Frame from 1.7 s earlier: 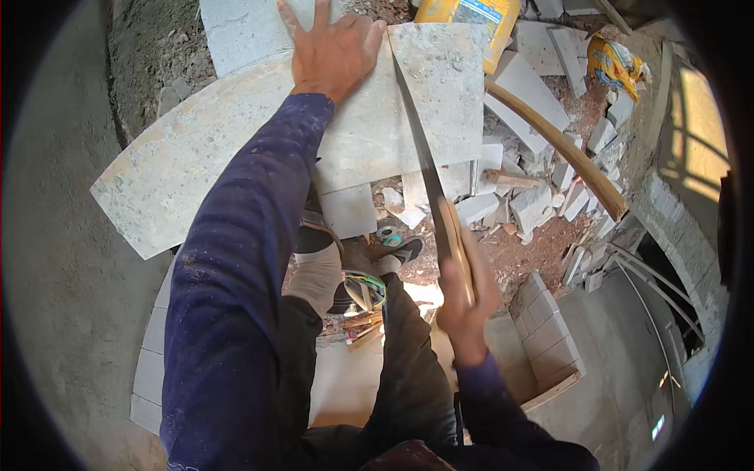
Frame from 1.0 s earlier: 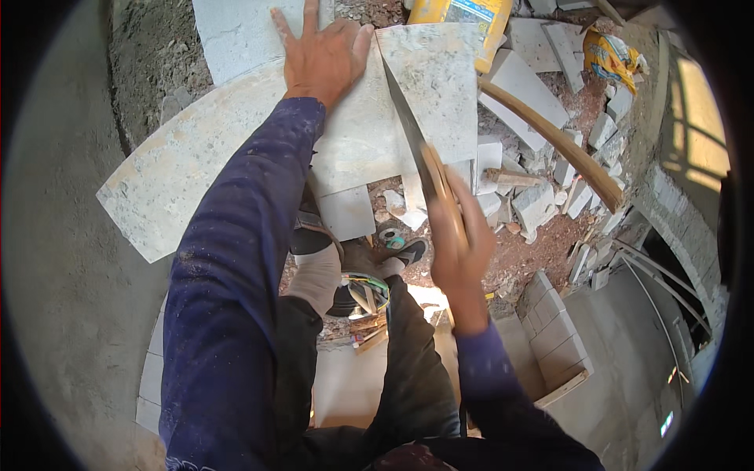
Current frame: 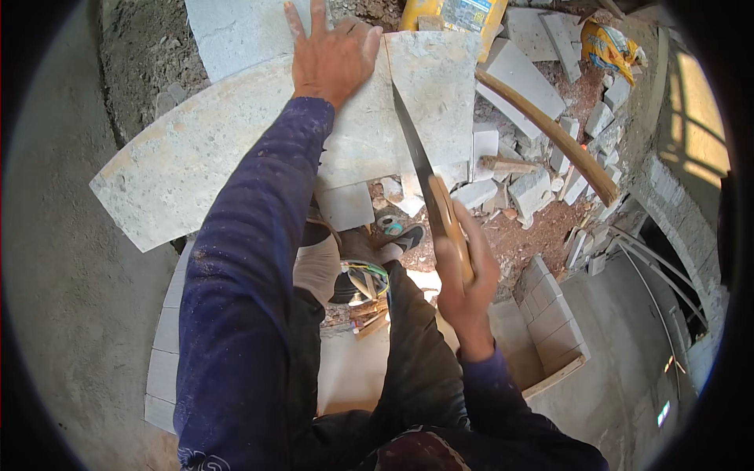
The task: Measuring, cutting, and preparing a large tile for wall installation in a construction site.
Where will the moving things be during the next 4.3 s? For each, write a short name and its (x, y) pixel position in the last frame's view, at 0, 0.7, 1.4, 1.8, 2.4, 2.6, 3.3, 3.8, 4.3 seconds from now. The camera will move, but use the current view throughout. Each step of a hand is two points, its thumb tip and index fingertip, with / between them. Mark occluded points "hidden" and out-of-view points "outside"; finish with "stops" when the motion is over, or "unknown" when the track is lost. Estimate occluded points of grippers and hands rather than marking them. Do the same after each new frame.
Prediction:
long pale board with wood-grain back: (333, 137) (332, 126) (350, 129) (349, 128) (329, 132) (342, 129) (330, 132) (332, 130) (337, 136)
hand saw with wooden handle: (428, 179) (417, 164) (420, 127) (418, 133) (434, 249) (411, 142) (441, 244) (406, 153) (409, 161)
left hand: (378, 34)/(357, 28) (403, 41)/(379, 31) (425, 43)/(405, 31) (422, 42)/(400, 28) (406, 31)/(380, 28) (418, 37)/(390, 35) (408, 37)/(379, 38) (408, 39)/(381, 36) (412, 37)/(388, 34)
right hand: (445, 247)/(461, 215) (432, 212)/(438, 180) (441, 166)/(447, 139) (430, 172)/(435, 147) (450, 298)/(458, 267) (422, 176)/(426, 154) (460, 314)/(470, 281) (415, 202)/(424, 174) (414, 185)/(422, 164)

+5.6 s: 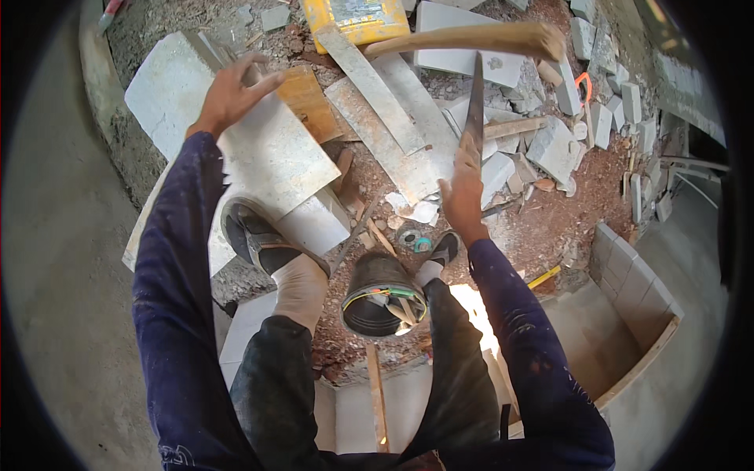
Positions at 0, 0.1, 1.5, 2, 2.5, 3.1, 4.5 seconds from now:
long pale board with wood-grain back: (242, 171) (234, 173) (443, 411) (632, 421) (588, 394) (592, 387) (677, 339)
hand saw with wooden handle: (474, 118) (464, 119) (443, 113) stops
claw hammer with orange handle: hidden hidden (577, 414) (577, 414) (577, 414) (577, 414) (647, 441)
left hand: (277, 77)/(262, 65) (260, 94)/(250, 64) outside (583, 464)/(604, 420) (546, 427)/(555, 413) (553, 400)/(559, 383) (677, 328)/(677, 326)
right hand: (442, 189)/(456, 158) (434, 194)/(447, 164) (487, 410)/(475, 375) (546, 453)/(580, 451) (517, 443)/(536, 434) (581, 434)/(577, 428) (643, 436)/(645, 431)

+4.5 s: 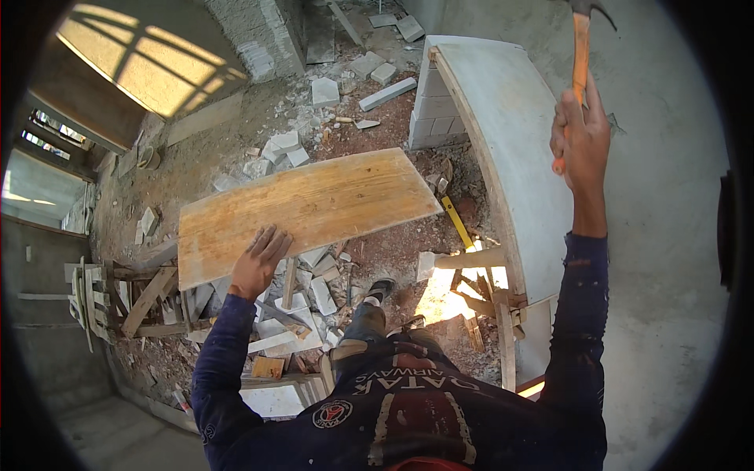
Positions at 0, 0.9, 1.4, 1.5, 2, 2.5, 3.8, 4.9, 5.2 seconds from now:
long pale board with wood-grain back: (304, 212) (300, 241) (301, 234) (294, 243) (295, 249) (325, 248) (307, 222) (614, 282) (566, 378)
claw hammer with orange handle: (580, 65) (481, 154) (412, 173) (430, 162) (444, 171) (344, 209) (391, 208) (507, 218) (537, 222)
left hand: (272, 258)/(286, 235) (251, 262)/(239, 277) (245, 231)/(235, 242) (243, 239)/(231, 250) (243, 242)/(230, 253) (290, 226)/(276, 230) (279, 225)/(266, 221) (565, 309)/(591, 294) (576, 366)/(585, 339)
right hand: (564, 93)/(571, 72) (486, 189)/(489, 172) (421, 198)/(426, 203) (429, 191)/(433, 197) (418, 209)/(423, 207) (362, 234)/(371, 231) (398, 238)/(407, 240) (539, 377)/(533, 357) (491, 438)/(497, 435)

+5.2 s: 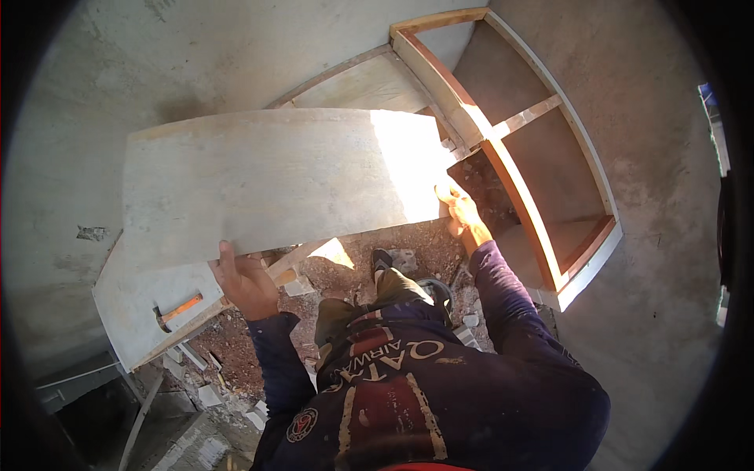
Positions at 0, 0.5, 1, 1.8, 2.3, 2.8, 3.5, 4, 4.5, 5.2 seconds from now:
long pale board with wood-grain back: (295, 177) (358, 203) (349, 208) (345, 206) (344, 207) (357, 201) (364, 212) (348, 189) (344, 193) (340, 199)
small square board offcut: (449, 385) (449, 385) (449, 385) (449, 385) (449, 385) (449, 385) (449, 385) (449, 385) (458, 386) (413, 401)
left hand: (237, 246)/(217, 231) (331, 264)/(325, 254) (317, 271)/(319, 267) (279, 287)/(281, 283) (276, 285)/(278, 283) (303, 302)/(303, 291) (293, 271)/(298, 228) (269, 236)/(277, 195) (297, 253)/(308, 235) (333, 313)/(331, 304)
right hand: (435, 193)/(433, 180) (472, 165)/(471, 173) (453, 173)/(457, 179) (444, 175)/(454, 177) (446, 173)/(451, 179) (405, 294)/(407, 290) (371, 346)/(363, 349) (380, 345)/(379, 348) (434, 362)/(435, 366) (395, 408)/(397, 412)

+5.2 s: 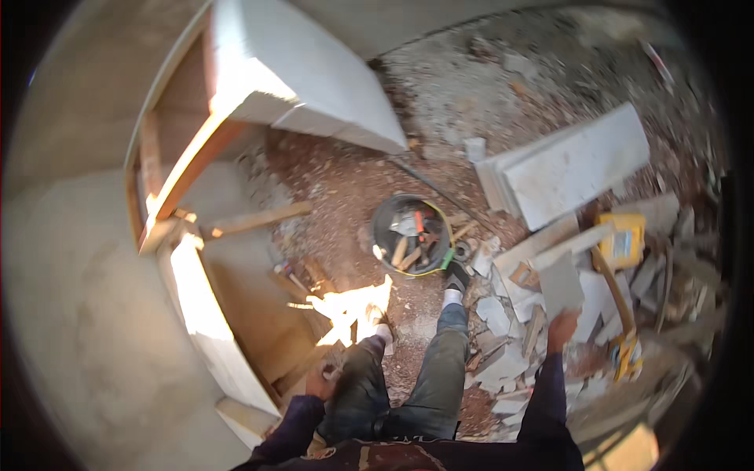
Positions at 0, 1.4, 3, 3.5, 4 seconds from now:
long pale board with wood-grain back: (224, 336) (224, 336) (221, 312) (230, 234) (457, 309)
small square board offcut: (561, 284) (268, 199) (453, 275) (488, 298) (458, 364)
left hand: (340, 369)/(334, 365) (276, 339)/(260, 328) (202, 363)/(191, 345) (190, 372)/(177, 346) (405, 410)/(446, 424)
right hand: (562, 308)/(573, 304) (267, 192)/(267, 190) (431, 333)/(441, 320) (452, 367)/(466, 356) (443, 421)/(449, 410)

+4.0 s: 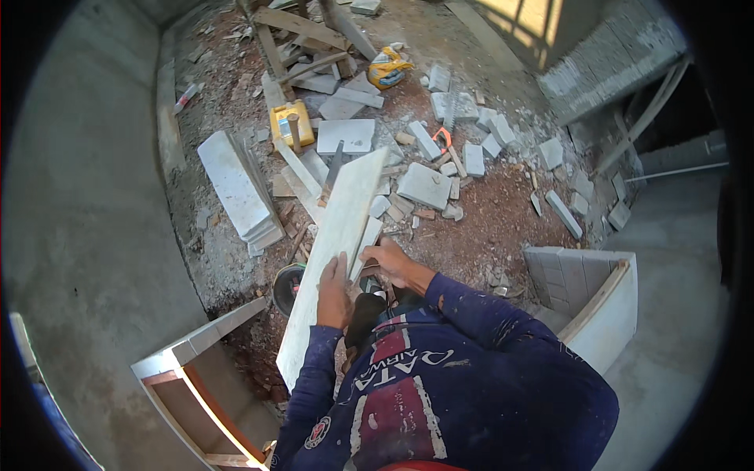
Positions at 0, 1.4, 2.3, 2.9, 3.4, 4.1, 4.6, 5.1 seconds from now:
long pale board with wood-grain back: (332, 253) (577, 183) (581, 240) stops
small square board offcut: (368, 244) (579, 211) (573, 220) stops
dirty gray cement-stained board: hidden (591, 142) (591, 142) (591, 142) (583, 146) (595, 159) (596, 138) (582, 123)
left hand: (342, 288)/(343, 254) (435, 178)/(428, 177) (549, 124)/(546, 122) (550, 145)/(548, 146) (566, 145)/(563, 146) (544, 157)/(543, 158) (540, 145)/(536, 150) (555, 128)/(547, 132)
right hand: (361, 253)/(358, 249) (616, 203)/(614, 203) (583, 211)/(577, 213) (539, 198)/(533, 201) (549, 184)/(544, 184) (572, 169)/(564, 174) (562, 130)/(568, 137) (560, 144)/(560, 151)

